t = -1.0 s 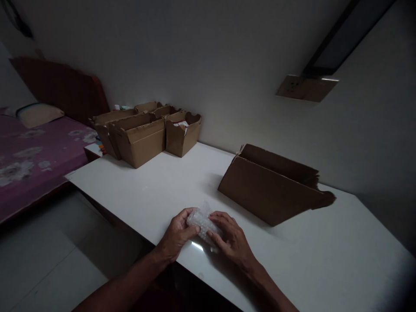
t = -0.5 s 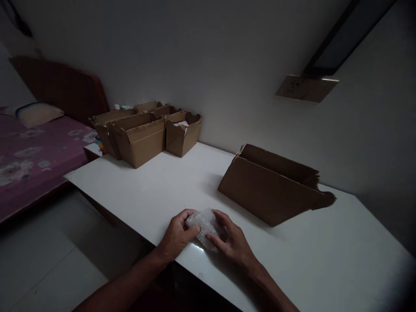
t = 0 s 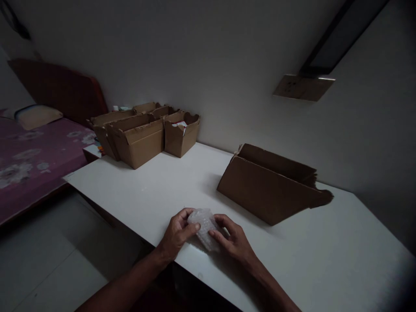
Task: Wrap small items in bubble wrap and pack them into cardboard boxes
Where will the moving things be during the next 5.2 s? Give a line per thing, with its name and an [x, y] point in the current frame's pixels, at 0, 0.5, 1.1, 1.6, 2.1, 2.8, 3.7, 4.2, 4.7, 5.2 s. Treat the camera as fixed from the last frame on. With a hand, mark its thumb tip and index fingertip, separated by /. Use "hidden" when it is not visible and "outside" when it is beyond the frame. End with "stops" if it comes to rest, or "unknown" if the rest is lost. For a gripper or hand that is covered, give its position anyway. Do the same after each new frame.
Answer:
small bubble wrap bundle: [205, 228] [204, 230] [208, 230] [208, 233] [212, 231] [218, 226] [370, 172] [305, 170] [314, 181] [316, 178]
open cardboard box with white carton: [270, 185] [270, 185] [270, 185] [270, 185] [270, 185] [270, 185] [282, 190] [275, 188] [282, 190] [273, 192]
left hand: [201, 224]/[202, 216] [204, 226]/[204, 216] [206, 232]/[208, 220] [208, 232]/[208, 223] [212, 233]/[210, 222] [218, 235]/[216, 230] [242, 179]/[256, 179] [240, 178]/[254, 179] [267, 175]/[276, 170] [299, 174]/[307, 177]
right hand: [210, 229]/[209, 223] [208, 232]/[208, 227] [213, 234]/[210, 226] [212, 235]/[210, 229] [216, 231]/[214, 229] [220, 228]/[214, 222] [360, 177]/[358, 170] [315, 176]/[317, 179] [324, 185]/[325, 187] [323, 188]/[329, 195]

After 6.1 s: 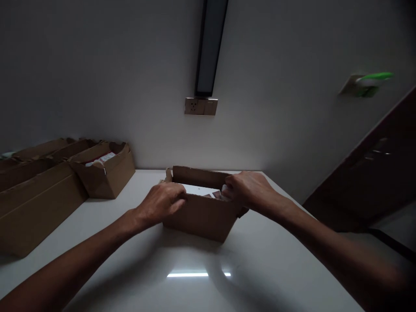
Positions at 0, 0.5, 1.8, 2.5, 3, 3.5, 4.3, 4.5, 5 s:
small bubble wrap bundle: [226, 191] [226, 196] [130, 190] hidden hidden hidden [82, 171] stops
open cardboard box with white carton: [202, 206] [202, 208] [106, 220] [182, 151] [195, 166] [87, 214] [65, 203] stops
left hand: [181, 199]/[183, 201] [181, 204]/[187, 199] [46, 275]/[48, 254] [139, 159]/[140, 141] [151, 172]/[154, 158] [31, 265]/[34, 242] [83, 284]/[86, 253] [99, 261]/[113, 248] [117, 213]/[122, 200]
right hand: [226, 187]/[234, 195] [232, 188]/[233, 197] [135, 213]/[136, 203] [210, 162]/[206, 157] [218, 174]/[216, 170] [117, 195]/[117, 189] [106, 228]/[102, 212] [111, 218]/[107, 213] [97, 166]/[101, 165]

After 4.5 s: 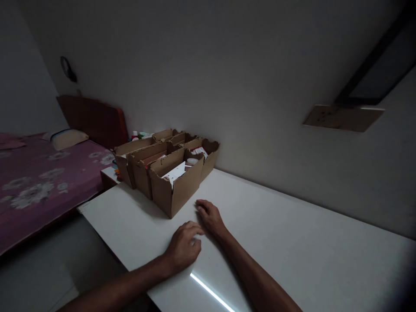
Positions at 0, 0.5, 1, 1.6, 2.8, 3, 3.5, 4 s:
small bubble wrap bundle: [192, 162] [192, 162] [205, 178] [227, 204] [213, 216] [213, 217] [213, 217] [210, 205]
left hand: [195, 240]/[205, 235] [201, 205]/[207, 196] [201, 204]/[206, 196] [217, 215]/[214, 192] [216, 212]/[215, 211] [215, 212]/[213, 211] [216, 212]/[213, 211] [213, 199]/[213, 199]
right hand: [200, 208]/[195, 202] [208, 162]/[206, 162] [185, 159]/[188, 157] [245, 195]/[248, 201] [196, 152]/[198, 150] [197, 155]/[198, 152] [198, 147]/[200, 145] [229, 197]/[233, 204]

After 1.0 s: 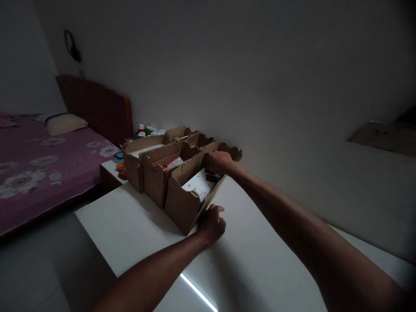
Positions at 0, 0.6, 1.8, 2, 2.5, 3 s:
small bubble wrap bundle: [232, 194] [261, 232] [238, 241] [238, 242] [237, 242] [235, 227]
left hand: [218, 220]/[224, 211] [246, 243]/[238, 211] [241, 237]/[240, 235] [240, 237]/[237, 235] [241, 237]/[237, 234] [241, 222]/[237, 219]
right hand: [204, 166]/[207, 164] [289, 226]/[290, 233] [214, 158]/[215, 156] [214, 161]/[215, 158] [217, 153]/[219, 151] [272, 229]/[271, 234]

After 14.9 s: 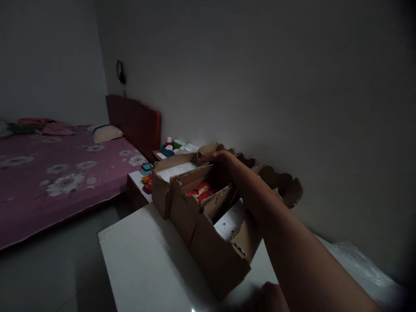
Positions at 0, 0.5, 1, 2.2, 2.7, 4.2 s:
bubble wrap sheet: [176, 171] [176, 171] [176, 171] [176, 171] [188, 167] outside

